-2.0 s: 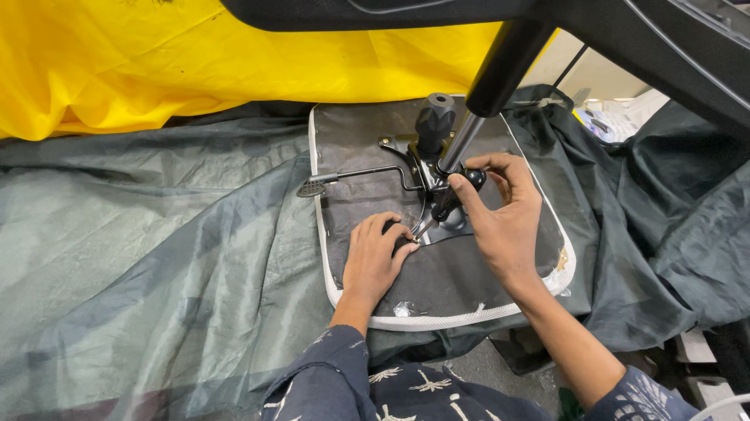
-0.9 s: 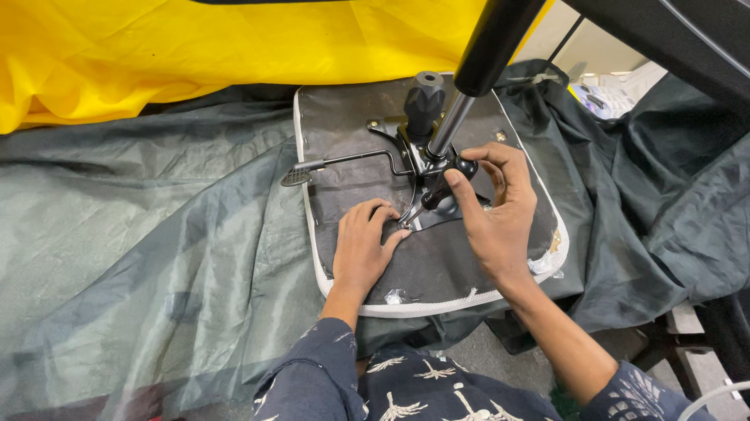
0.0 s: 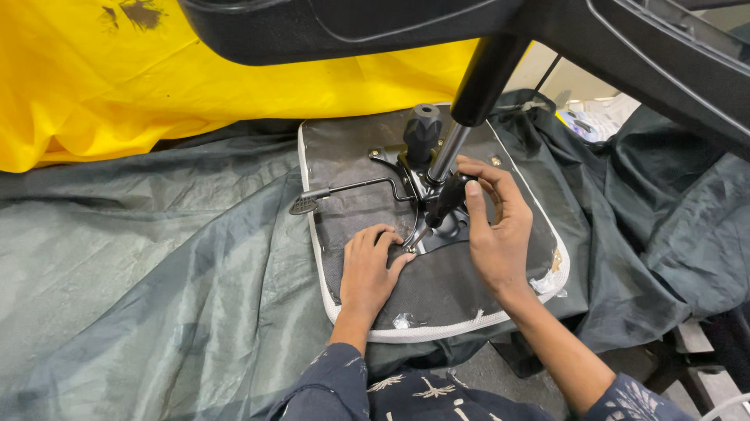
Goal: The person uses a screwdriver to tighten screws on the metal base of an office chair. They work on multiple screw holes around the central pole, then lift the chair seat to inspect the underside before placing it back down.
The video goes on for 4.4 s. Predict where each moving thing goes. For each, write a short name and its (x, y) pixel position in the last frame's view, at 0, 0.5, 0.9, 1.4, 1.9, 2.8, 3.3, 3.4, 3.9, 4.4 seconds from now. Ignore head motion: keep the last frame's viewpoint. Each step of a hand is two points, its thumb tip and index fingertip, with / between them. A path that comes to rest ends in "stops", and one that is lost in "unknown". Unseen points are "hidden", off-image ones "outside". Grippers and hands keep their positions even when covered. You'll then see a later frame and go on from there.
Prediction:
right hand: (467, 189)/(466, 175) (446, 197)/(460, 177) (455, 195)/(470, 175) (448, 192)/(468, 174) (458, 192)/(477, 163) (446, 191)/(463, 170) (451, 188)/(470, 160) (456, 187)/(463, 163) (451, 187)/(466, 171) (455, 185)/(467, 163)

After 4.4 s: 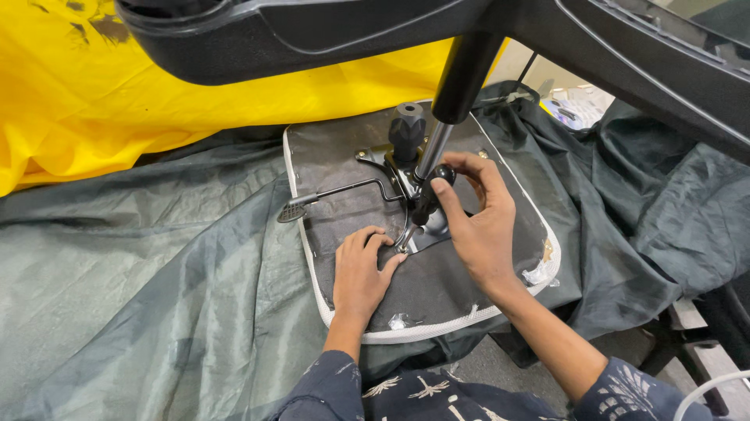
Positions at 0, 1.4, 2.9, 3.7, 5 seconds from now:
right hand: (437, 184)/(448, 161) (432, 184)/(445, 170) (442, 190)/(439, 172) (431, 188)/(436, 169) (415, 199)/(428, 171)

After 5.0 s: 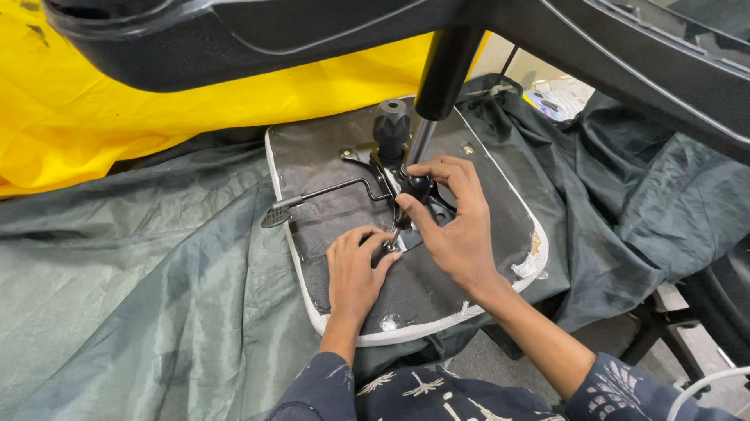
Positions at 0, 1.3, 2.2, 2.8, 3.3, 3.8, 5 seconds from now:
black-handled screwdriver: (404, 213) (407, 217) (407, 219) (420, 203) (451, 221) (407, 245) (238, 312)
silver screw: (391, 247) (394, 247) (399, 247) (402, 244) (374, 234) (253, 299) (109, 234)
left hand: (398, 257)/(390, 239) (394, 257)/(390, 243) (398, 257)/(394, 246) (399, 254)/(395, 245) (369, 241)/(364, 236) (237, 313)/(234, 308) (59, 334)/(27, 332)
right hand: (406, 200)/(418, 171) (420, 195)/(422, 175) (413, 190)/(426, 164) (441, 174)/(455, 146) (488, 210)/(499, 209) (426, 267)/(429, 260) (232, 339)/(251, 336)

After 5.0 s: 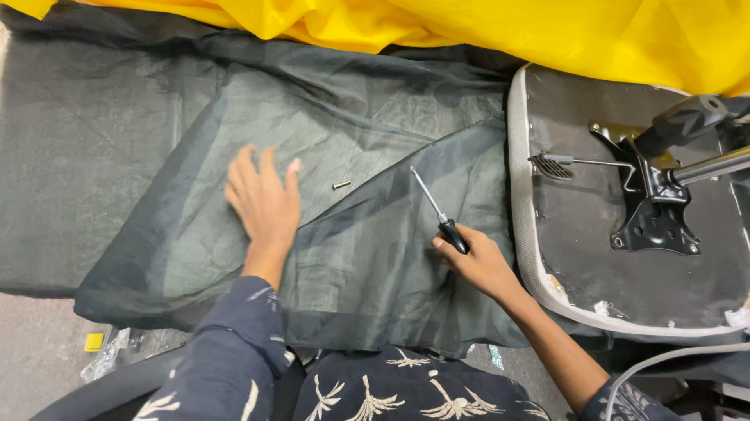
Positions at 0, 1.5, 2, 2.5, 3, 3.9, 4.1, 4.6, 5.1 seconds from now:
black-handled screwdriver: (444, 222) (276, 39) (252, 30) (388, 155) (382, 236) (573, 244) (604, 252) (669, 275) outside
grey-green cloth sheet: (352, 210) (272, 182) (260, 165) (277, 169) (289, 194) (295, 182) (300, 166) stops
left hand: (297, 169)/(272, 154) (63, 21)/(51, 22) (34, 12)/(14, 11) (119, 91)/(89, 83) (122, 160)/(83, 155) (371, 245)/(344, 222) (422, 233)/(393, 208) (592, 290)/(572, 257) (649, 277)/(628, 239)
right hand: (436, 243)/(443, 247) (275, 59)/(292, 62) (257, 49)/(262, 34) (381, 170)/(384, 158) (383, 247)/(383, 228) (572, 263)/(581, 265) (599, 276)/(608, 273) (677, 300)/(683, 280) outside

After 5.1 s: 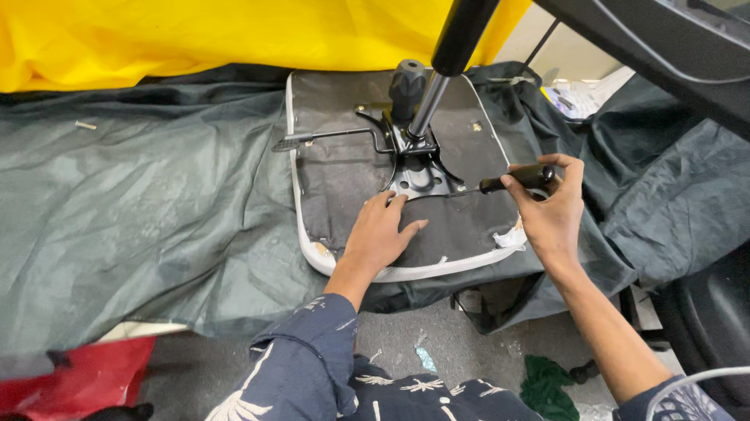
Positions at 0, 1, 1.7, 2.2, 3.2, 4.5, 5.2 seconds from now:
black-handled screwdriver: (497, 184) (487, 155) (534, 144) (542, 118) (518, 140) (511, 141) (518, 138)
black office chair: (415, 140) (401, 136) (410, 136) (395, 147) (522, 126) (433, 129) (433, 129)
left hand: (420, 222)/(400, 195) (432, 237)/(416, 204) (464, 225)/(424, 198) (453, 206)/(436, 199) (594, 49)/(551, 46) (467, 195)/(452, 179) (465, 189)/(455, 179)
right hand: (504, 178)/(541, 161) (491, 149)/(507, 124) (541, 131)/(552, 105) (524, 129)/(527, 100) (523, 132)/(519, 104) (519, 129)/(519, 101) (517, 133)/(530, 97)

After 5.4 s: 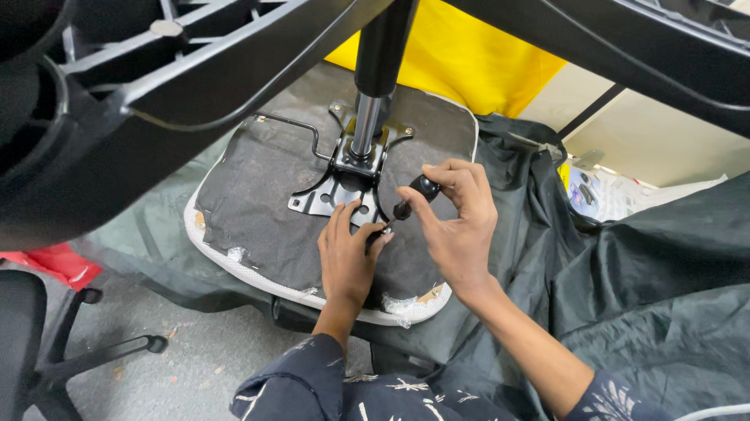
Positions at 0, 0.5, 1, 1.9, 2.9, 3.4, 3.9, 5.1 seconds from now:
right hand: (403, 190)/(425, 169) (405, 201)/(421, 184) (402, 197)/(418, 178) (407, 189)/(401, 160) (394, 175)/(408, 157) (409, 171)/(416, 154) (416, 177)/(412, 157) (407, 191)/(410, 170)

